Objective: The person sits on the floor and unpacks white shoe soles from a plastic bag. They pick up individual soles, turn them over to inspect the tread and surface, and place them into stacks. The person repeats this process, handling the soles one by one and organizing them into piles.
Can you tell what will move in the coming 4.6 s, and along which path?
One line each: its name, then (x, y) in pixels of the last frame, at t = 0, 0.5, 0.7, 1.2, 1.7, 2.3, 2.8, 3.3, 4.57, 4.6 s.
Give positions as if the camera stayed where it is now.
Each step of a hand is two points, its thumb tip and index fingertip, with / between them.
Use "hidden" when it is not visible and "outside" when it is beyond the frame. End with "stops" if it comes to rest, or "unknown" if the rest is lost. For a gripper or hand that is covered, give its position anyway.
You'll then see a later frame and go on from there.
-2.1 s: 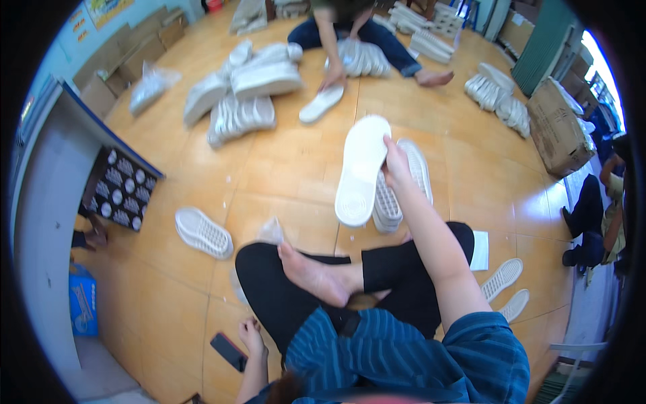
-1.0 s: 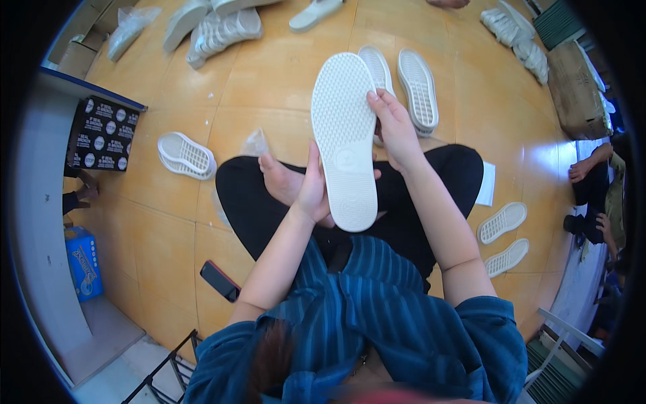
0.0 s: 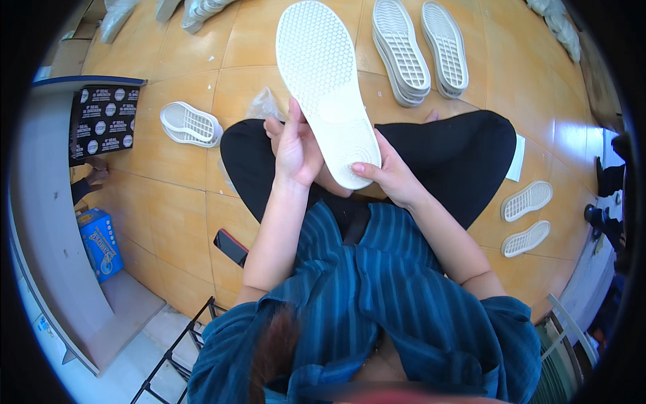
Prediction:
white shoe sole: (328, 96) (337, 103) (331, 98) (348, 79) (292, 133) (295, 127) (293, 123) (298, 125) (445, 43) (444, 42)
left hand: (284, 101)/(316, 89) (301, 99)/(321, 93) (295, 104)/(321, 91) (279, 113)/(290, 113) (246, 120)/(294, 83) (247, 107)/(304, 74) (241, 113)/(315, 79) (248, 110)/(314, 79) (233, 142)/(239, 140) (247, 142)/(256, 139)
right hand: (351, 163)/(349, 130) (389, 132)/(363, 122) (381, 143)/(361, 125) (377, 160)/(377, 115) (349, 182)/(346, 147) (364, 153)/(349, 141) (367, 154)/(353, 150) (369, 149)/(355, 144) (436, 63)/(449, 48) (439, 66)/(452, 51)

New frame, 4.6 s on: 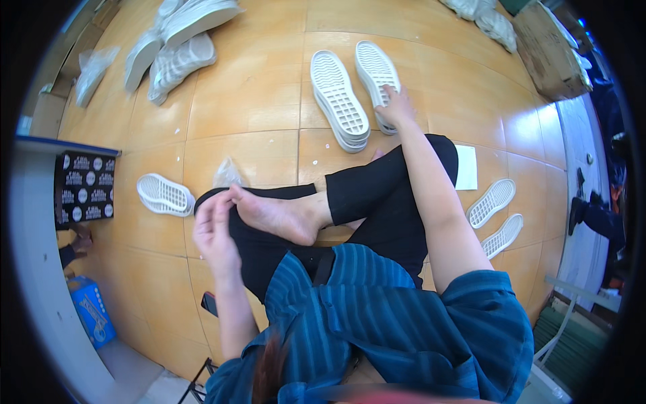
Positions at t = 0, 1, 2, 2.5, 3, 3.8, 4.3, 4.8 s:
clear plastic bag: (228, 174) (228, 174) (228, 174) (228, 174) (228, 174) (228, 174) (229, 165) (232, 81)
left hand: (215, 204)/(223, 201) (275, 187)/(287, 181) (196, 233)/(193, 229) outside (483, 377)/outside (214, 133)/(217, 142) (225, 173)/(219, 173) (215, 69)/(217, 56)
right hand: (377, 103)/(387, 85) (345, 125)/(352, 96) (365, 98)/(375, 82) (387, 93)/(403, 81) (376, 105)/(397, 87) (382, 102)/(402, 82) (345, 108)/(359, 101) (326, 127)/(362, 99)

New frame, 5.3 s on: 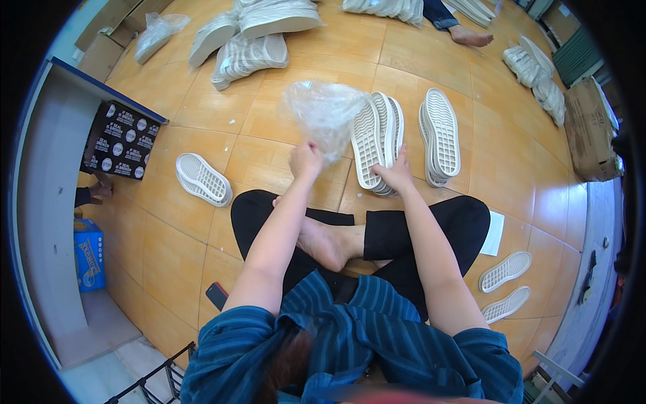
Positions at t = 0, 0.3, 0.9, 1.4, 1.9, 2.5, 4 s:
stack of white shoe soles: (376, 141) (386, 136) (398, 163) (398, 167) (386, 164) (380, 163) (367, 167)
clear plastic bag: (323, 114) (320, 105) (280, 39) (323, 108) (325, 102) (316, 99) (312, 113)
left hand: (316, 149)/(312, 147) (328, 151)/(322, 141) (266, 54)/(256, 37) (301, 119)/(299, 116) (306, 112)/(300, 81) (295, 111)/(281, 88) (308, 127)/(319, 97)
right hand: (375, 170)/(407, 147) (392, 152)/(385, 150) (413, 183)/(394, 173) (413, 183)/(394, 174) (400, 191)/(383, 180) (396, 198)/(382, 189) (391, 204)/(376, 197)

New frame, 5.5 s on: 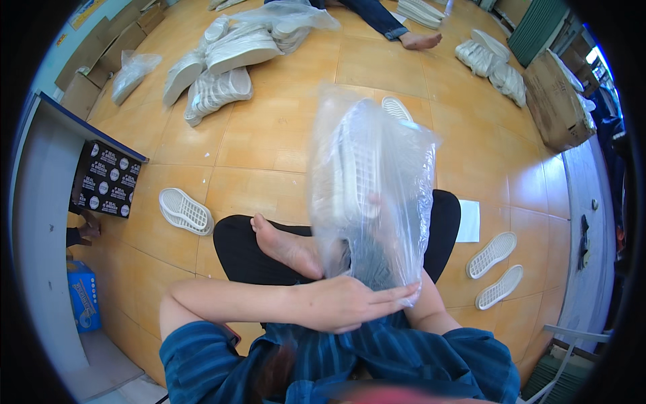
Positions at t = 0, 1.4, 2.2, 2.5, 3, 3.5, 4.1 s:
white shoe sole: (398, 111) (398, 111) (398, 111) (412, 134) (405, 131) hidden hidden
stack of white shoe soles: (353, 167) (323, 141) (333, 158) stops
stack of white shoe soles: (399, 123) (399, 123) (399, 123) (408, 143) (402, 140) (385, 136) (411, 147)
clear plastic bag: (373, 192) (336, 146) (334, 135) (336, 132) (324, 144) (328, 144) (320, 144)
left hand: (356, 301)/(409, 277) (289, 182)/(285, 176) (322, 176)/(333, 166) (308, 176)/(318, 164) (283, 190)/(290, 178) (287, 195)/(290, 181) (280, 189)/(283, 176)
right hand: (379, 200)/(364, 193) (341, 164)/(334, 160) (416, 128)/(409, 124) (398, 145)/(398, 149) (387, 151)/(392, 152) (380, 164)/(402, 137) (379, 162)/(405, 152)

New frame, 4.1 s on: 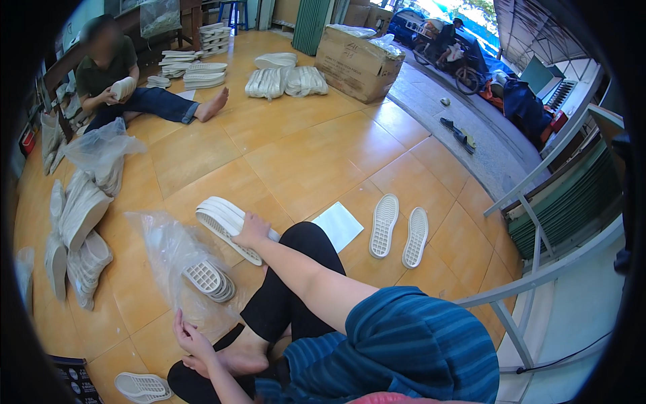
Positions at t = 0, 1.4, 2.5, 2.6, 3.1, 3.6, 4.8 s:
stack of white shoe soles: (200, 271) (200, 271) (200, 271) (200, 271) hidden hidden (200, 302)
stack of white shoe soles: (232, 227) (237, 225) (278, 308) (275, 313) (191, 253) (196, 256) (235, 310)
clear plastic bag: (182, 265) (179, 261) (179, 261) (177, 255) (184, 253) (196, 254) (210, 255)
left hand: (184, 322)/(178, 310) (252, 249)/(217, 214) (192, 315)/(177, 291) (193, 311)/(178, 283) (225, 303)/(224, 268) (181, 305)/(157, 289) (154, 271)/(157, 258)
right hand: (236, 241)/(250, 216) (264, 256)/(244, 218) (297, 297)/(278, 308) (286, 300)/(271, 310) (205, 254)/(199, 268) (215, 261)/(215, 262) (244, 242)/(250, 256)

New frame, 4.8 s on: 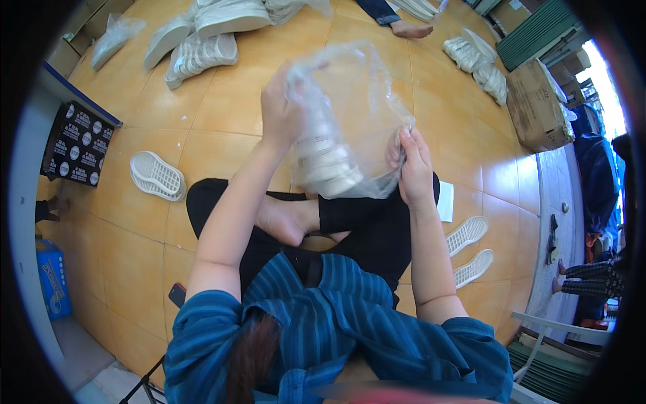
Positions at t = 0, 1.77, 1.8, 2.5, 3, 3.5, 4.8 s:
stack of white shoe soles: (321, 141) (314, 153) (312, 152) (330, 179) (325, 162) (322, 155) (319, 148)
stack of white shoe soles: (335, 177) (351, 211) (351, 211) (353, 209) (353, 204) (350, 204) (340, 208)
clear plastic bag: (348, 121) (326, 181) (326, 183) (330, 182) (333, 173) (328, 173) (318, 169)
left hand: (308, 82)/(320, 77) (357, 177)/(358, 156) (356, 173)/(355, 156) (352, 174)/(322, 156) (345, 158)/(343, 153) (333, 202)/(321, 205) (337, 176)/(327, 172)
right hand: (400, 135)/(393, 149) (333, 171)/(333, 160) (342, 166)/(340, 152) (356, 180)/(353, 173) (351, 132)/(344, 149) (342, 130)/(353, 141) (337, 179)/(343, 175)

